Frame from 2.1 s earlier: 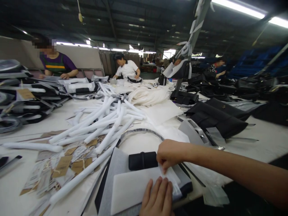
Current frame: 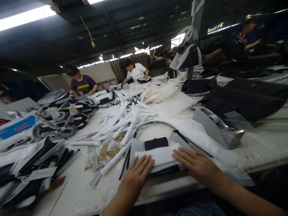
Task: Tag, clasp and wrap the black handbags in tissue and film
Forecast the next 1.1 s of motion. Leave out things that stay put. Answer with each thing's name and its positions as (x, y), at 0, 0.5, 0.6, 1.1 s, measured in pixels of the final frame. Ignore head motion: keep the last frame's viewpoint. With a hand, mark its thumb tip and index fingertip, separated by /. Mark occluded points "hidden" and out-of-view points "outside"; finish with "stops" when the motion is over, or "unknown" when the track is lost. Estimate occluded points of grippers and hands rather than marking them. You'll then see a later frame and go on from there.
black handbag with white protective wrapping: (155, 156) (156, 151) (156, 150) (151, 143)
left hand: (147, 171)/(153, 161) (145, 167)/(152, 157) (144, 166)/(151, 157) (140, 164)/(141, 154)
right hand: (190, 163)/(173, 157) (170, 181)/(171, 176) (165, 180)/(169, 175) (176, 158)/(170, 151)

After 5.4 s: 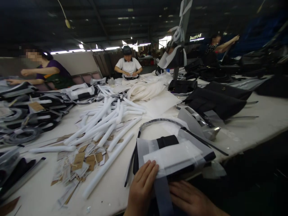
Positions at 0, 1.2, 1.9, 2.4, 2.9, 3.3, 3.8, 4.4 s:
translucent tissue strip: (163, 195) (165, 180) (158, 169) (152, 154) (153, 155) (164, 189) (167, 195) (166, 199)
right hand: (177, 201)/(166, 196) (181, 200)/(166, 179) (160, 168)/(153, 165) (146, 143)/(147, 146) (147, 143)/(146, 144) (182, 209)/(172, 208) outside (170, 182)/(158, 179)

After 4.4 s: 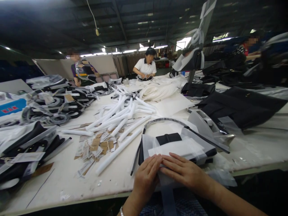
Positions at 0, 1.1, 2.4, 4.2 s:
translucent tissue strip: (166, 189) (164, 181) (162, 175) (162, 156)
left hand: (154, 169)/(161, 158) (152, 168)/(161, 158) (158, 167)/(162, 165) (162, 167)/(161, 166)
right hand: (172, 175)/(160, 170) (165, 170)/(163, 162) (172, 200)/(165, 199) (157, 147)/(156, 137)

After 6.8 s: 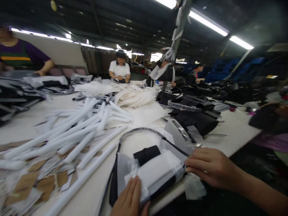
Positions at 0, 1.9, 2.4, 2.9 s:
right hand: (189, 167)/(184, 166) (130, 164)/(130, 158) (135, 166)/(133, 164) (133, 171)/(127, 163)

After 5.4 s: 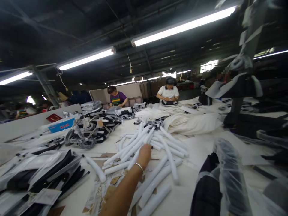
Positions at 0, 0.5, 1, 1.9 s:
left hand: (155, 152)/(152, 147) (155, 145)/(152, 142) (218, 181)/(202, 162) outside/(265, 198)

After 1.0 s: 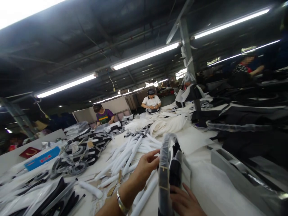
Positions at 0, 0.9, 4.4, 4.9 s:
black handbag with white protective wrapping: (172, 177) (177, 196) (179, 203) outside
left hand: (163, 156)/(163, 150) (175, 161)/(176, 155) (181, 160)/(177, 149) (173, 159)/(169, 148)

